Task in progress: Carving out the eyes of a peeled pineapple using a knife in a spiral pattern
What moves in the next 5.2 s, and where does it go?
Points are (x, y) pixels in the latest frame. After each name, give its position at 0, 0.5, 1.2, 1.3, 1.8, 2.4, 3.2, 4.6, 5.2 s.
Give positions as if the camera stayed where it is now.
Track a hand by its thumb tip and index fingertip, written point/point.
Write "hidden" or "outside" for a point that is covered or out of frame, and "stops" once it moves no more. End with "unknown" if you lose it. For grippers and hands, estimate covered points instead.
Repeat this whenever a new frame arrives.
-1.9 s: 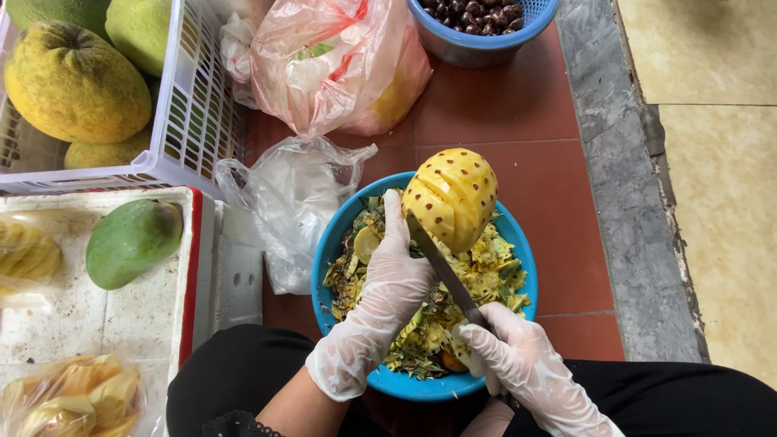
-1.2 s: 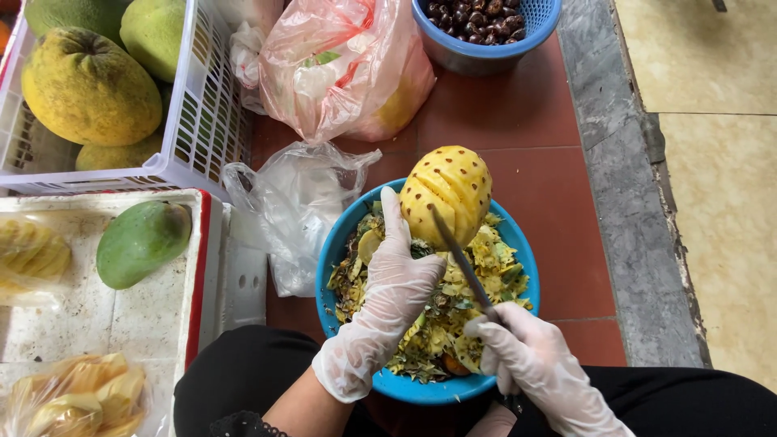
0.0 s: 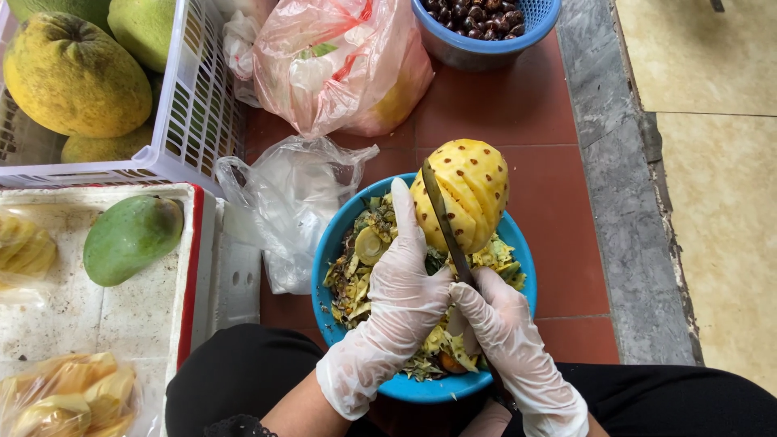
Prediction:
peeled yellow pineapple: (461, 194) (459, 199) (466, 204) (469, 204) (471, 189) (477, 186) (489, 194) (491, 207) (493, 210)
knife with wooden handle: (464, 269) (491, 295) (483, 285) (483, 280) (494, 283) (486, 288) (487, 265) (513, 293) (514, 280)
left hand: (451, 267)/(396, 182) (441, 267)/(398, 181) (444, 272)/(403, 183) (451, 275)/(406, 185) (430, 269)/(405, 175) (428, 254)/(414, 180) (487, 258)/(443, 190) (436, 270)/(437, 190) (432, 251)/(451, 196)
right hand: (455, 284)/(457, 301) (507, 298)/(447, 335) (495, 284)/(448, 326) (495, 278)/(456, 330) (497, 308)/(480, 319) (473, 302)/(479, 317) (480, 263)/(461, 287) (530, 288)/(465, 326) (527, 269)/(471, 313)

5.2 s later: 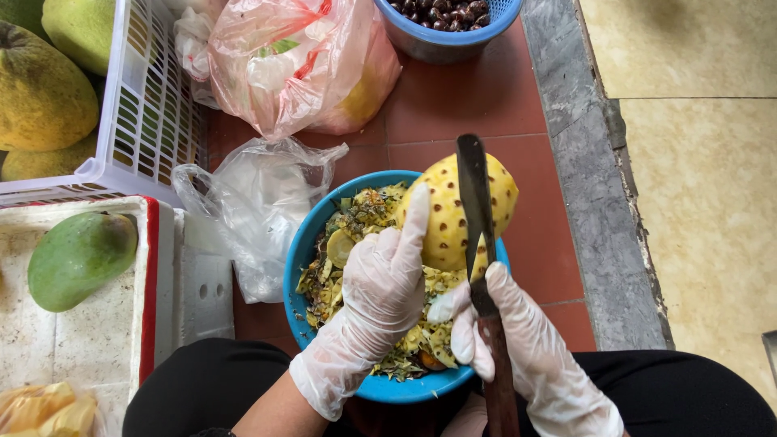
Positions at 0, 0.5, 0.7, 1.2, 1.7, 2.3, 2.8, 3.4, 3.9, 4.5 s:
peeled yellow pineapple: (458, 209) (455, 221) (443, 208) (434, 200) (429, 195) (441, 203) (440, 206) (447, 211) (449, 204) (469, 238)
knife with wooden handle: (482, 279) (487, 277) (525, 272) (438, 298) (434, 289) (440, 323) (458, 296) (460, 275) (532, 264) (496, 258)
left hand: (400, 253)/(413, 197) (421, 256)/(431, 207) (402, 258)/(405, 192) (410, 258)/(375, 184) (409, 250)/(377, 188) (416, 258)/(393, 189) (412, 263)/(393, 189) (451, 264)/(411, 196) (409, 264)/(380, 178) (452, 306)/(388, 178)
right hand: (494, 267)/(441, 314) (498, 243)/(444, 298) (519, 277)/(463, 303) (422, 312)/(431, 329) (418, 301)/(423, 315) (432, 296)/(418, 306) (471, 284)/(421, 326) (468, 254)/(427, 300) (555, 249)/(481, 266) (538, 239)/(472, 252)

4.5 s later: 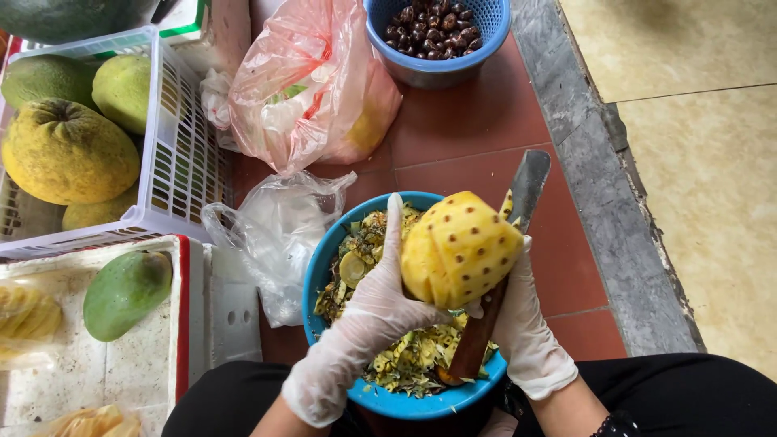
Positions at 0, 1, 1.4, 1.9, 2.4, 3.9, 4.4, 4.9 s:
peeled yellow pineapple: (460, 249) (428, 183) (429, 189) (430, 208) (418, 213) (413, 209) (427, 220) (431, 228)
knife with wooden handle: (495, 267) (542, 345) (622, 363) (532, 315) (463, 316) (446, 307) (467, 306) (463, 303)
left hand: (449, 313)/(384, 200) (444, 260)/(418, 224) (438, 268)/(415, 221) (425, 278)/(429, 254) (406, 279)/(414, 267) (414, 274)/(402, 243) (413, 278)/(426, 255) (415, 287)/(423, 268)
right hand: (533, 246)/(473, 263) (547, 358)/(531, 325) (615, 377)/(586, 336) (523, 321)/(496, 302) (456, 334)/(457, 291) (450, 330)/(427, 330) (480, 313)/(430, 345) (470, 302)/(433, 349)

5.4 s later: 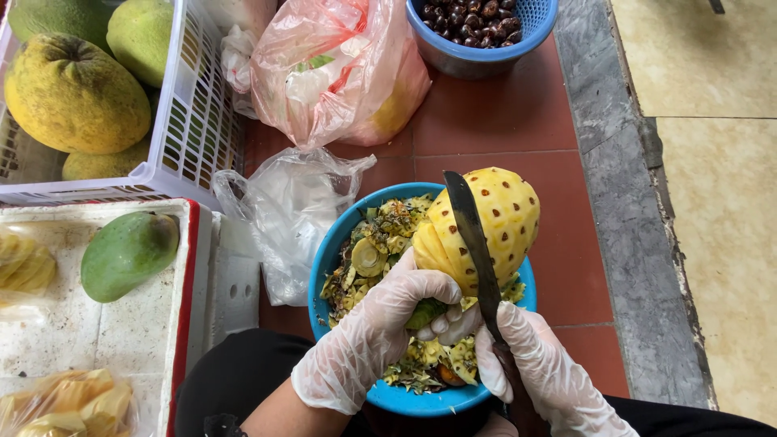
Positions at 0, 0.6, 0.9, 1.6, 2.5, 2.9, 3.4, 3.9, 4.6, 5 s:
peeled yellow pineapple: (478, 228) (466, 213) (469, 214) (477, 215) (484, 224) (483, 225) (489, 227) (500, 238) (481, 223) (490, 232)
knife with wooden handle: (490, 300) (489, 325) (498, 320) (496, 318) (519, 323) (520, 323) (522, 318) (525, 300) (513, 328) (517, 322)
left hand: (456, 295)/(458, 274) (445, 295)/(426, 205) (447, 296)/(413, 196) (454, 292)/(408, 190) (455, 296)/(431, 199) (454, 298)/(432, 199) (454, 301)/(428, 196) (468, 301)/(433, 197) (435, 284)/(397, 197) (447, 274)/(408, 207)
right hand: (502, 304)/(495, 380) (499, 352)/(474, 342) (506, 349)/(480, 336) (499, 340)/(480, 324) (536, 329)/(465, 353) (534, 329)/(469, 350) (540, 316)/(466, 348) (546, 306)/(476, 346) (513, 351)/(503, 344) (520, 341)/(496, 333)

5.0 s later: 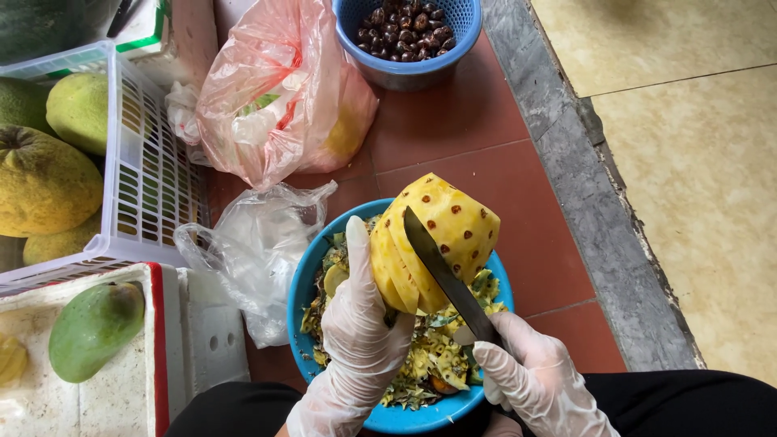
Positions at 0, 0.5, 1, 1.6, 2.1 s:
peeled yellow pineapple: (432, 243) (448, 245) (445, 246) (451, 249) (459, 256)
knife with wooden handle: (480, 323) (474, 297) (504, 316) (495, 307) (500, 295)
left hand: (402, 290)/(346, 235) (405, 297)/(369, 229) (408, 313)/(372, 222) (413, 305)/(376, 227) (409, 293)/(391, 238)
right hand: (481, 342)/(465, 336) (465, 313)/(452, 312) (523, 309)/(465, 335) (510, 303)/(451, 344) (509, 279)/(459, 336)

